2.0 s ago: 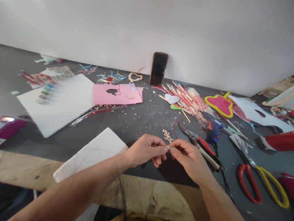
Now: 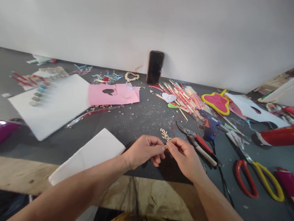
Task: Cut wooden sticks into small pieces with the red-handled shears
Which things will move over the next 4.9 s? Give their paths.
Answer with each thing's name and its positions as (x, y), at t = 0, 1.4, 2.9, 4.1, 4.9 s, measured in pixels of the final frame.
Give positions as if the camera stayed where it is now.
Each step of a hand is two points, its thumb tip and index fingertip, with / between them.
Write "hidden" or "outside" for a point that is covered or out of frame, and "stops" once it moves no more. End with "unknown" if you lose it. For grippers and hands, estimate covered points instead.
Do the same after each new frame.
red-handled shears: (195, 139) (210, 135) (175, 138) (176, 141) (176, 144)
short wooden stick piece: (166, 147) (162, 136) (156, 129) (156, 133) (156, 135)
left hand: (168, 147)/(165, 153) (163, 136)/(162, 141) (157, 129)/(159, 134) (158, 132)/(158, 139) (159, 136)/(158, 143)
right hand: (168, 142)/(168, 150) (208, 142)/(207, 141) (188, 151)/(178, 142) (185, 150)/(179, 137) (188, 152)/(177, 135)

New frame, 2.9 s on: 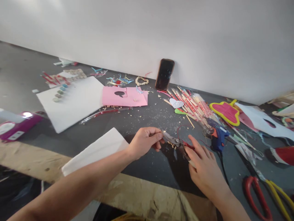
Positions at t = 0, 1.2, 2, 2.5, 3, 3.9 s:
red-handled shears: (181, 144) (181, 148) (181, 151) (182, 149) (182, 149) (180, 152)
left hand: (164, 133)/(166, 139) (165, 137)/(164, 144) (166, 141)/(164, 148) stops
right hand: (194, 159)/(184, 149) (190, 158)/(185, 144) (194, 161)/(183, 142) (193, 162)/(183, 142) (194, 161)/(185, 139) (190, 163)/(180, 144)

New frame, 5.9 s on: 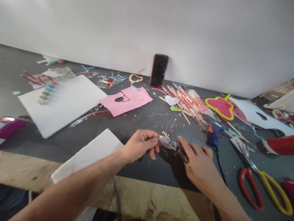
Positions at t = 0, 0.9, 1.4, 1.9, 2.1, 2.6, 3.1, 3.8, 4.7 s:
red-handled shears: (177, 148) (177, 146) (177, 148) (177, 150) (177, 149) (177, 147) (176, 148) (190, 135) (189, 131)
left hand: (161, 138)/(159, 147) (160, 137)/(160, 144) (161, 138)/(159, 147) (161, 138)/(160, 147) (161, 138)/(160, 146) (161, 136)/(160, 145) (161, 138)/(159, 146) (163, 134)/(162, 138) (166, 140)/(163, 143)
right hand: (189, 158)/(179, 138) (190, 158)/(180, 137) (188, 157)/(179, 137) (185, 159)/(177, 141) (186, 160)/(177, 142) (189, 159)/(179, 138) (185, 159)/(177, 142) (190, 143)/(197, 132) (176, 149)/(169, 136)

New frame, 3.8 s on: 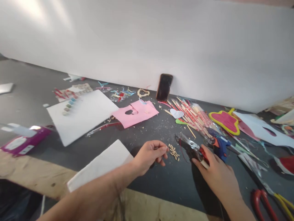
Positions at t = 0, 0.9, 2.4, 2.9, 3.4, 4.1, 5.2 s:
short wooden stick piece: (167, 148) (169, 153) hidden (164, 141) (168, 150) (168, 148) (172, 159)
left hand: (169, 147)/(168, 152) (173, 154)/(170, 156) unknown
right hand: (196, 158)/(202, 146) (182, 163)/(175, 149) (130, 93)/(131, 90) (147, 109)/(144, 108) (183, 150)/(178, 148) (181, 153)/(179, 155) (176, 160)/(172, 160)

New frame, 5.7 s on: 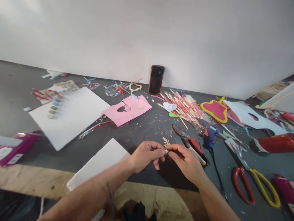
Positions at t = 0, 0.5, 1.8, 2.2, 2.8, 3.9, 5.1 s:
red-handled shears: (190, 143) (190, 143) (190, 143) (190, 143) (189, 143) (211, 156) (175, 146)
short wooden stick piece: (166, 151) (166, 151) (166, 151) (166, 150) (162, 144) (162, 145) (169, 157)
left hand: (166, 150)/(166, 155) (166, 151)/(165, 155) (166, 152)/(165, 156) (166, 151)/(164, 154) (163, 145)/(162, 148) (163, 145)/(162, 149) (168, 160)/(170, 157)
right hand: (170, 151)/(166, 149) (168, 152)/(166, 152) (168, 150)/(167, 155) (172, 147)/(169, 151) (195, 154)/(194, 149) (208, 174)/(207, 169) (172, 156)/(171, 149)

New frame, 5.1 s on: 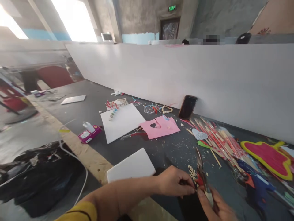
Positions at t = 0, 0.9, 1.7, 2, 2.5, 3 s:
red-handled shears: (203, 179) (221, 183) (226, 186) (221, 184) (230, 188) (229, 185)
short wooden stick piece: (195, 190) (205, 185) (182, 143) (183, 142) (193, 137) (185, 131)
small white foam board: (131, 168) (131, 168) (134, 167) (127, 165) (133, 162) (136, 157)
left hand: (194, 193)/(196, 192) (202, 187)/(206, 188) (184, 143)/(184, 148) (183, 140)/(181, 139) (192, 134)/(190, 135) (185, 134)/(186, 134)
right hand: (199, 191)/(198, 182) (215, 191)/(209, 193) (221, 191)/(212, 182) (217, 191)/(209, 182) (225, 191)/(217, 186) (224, 191)/(216, 185)

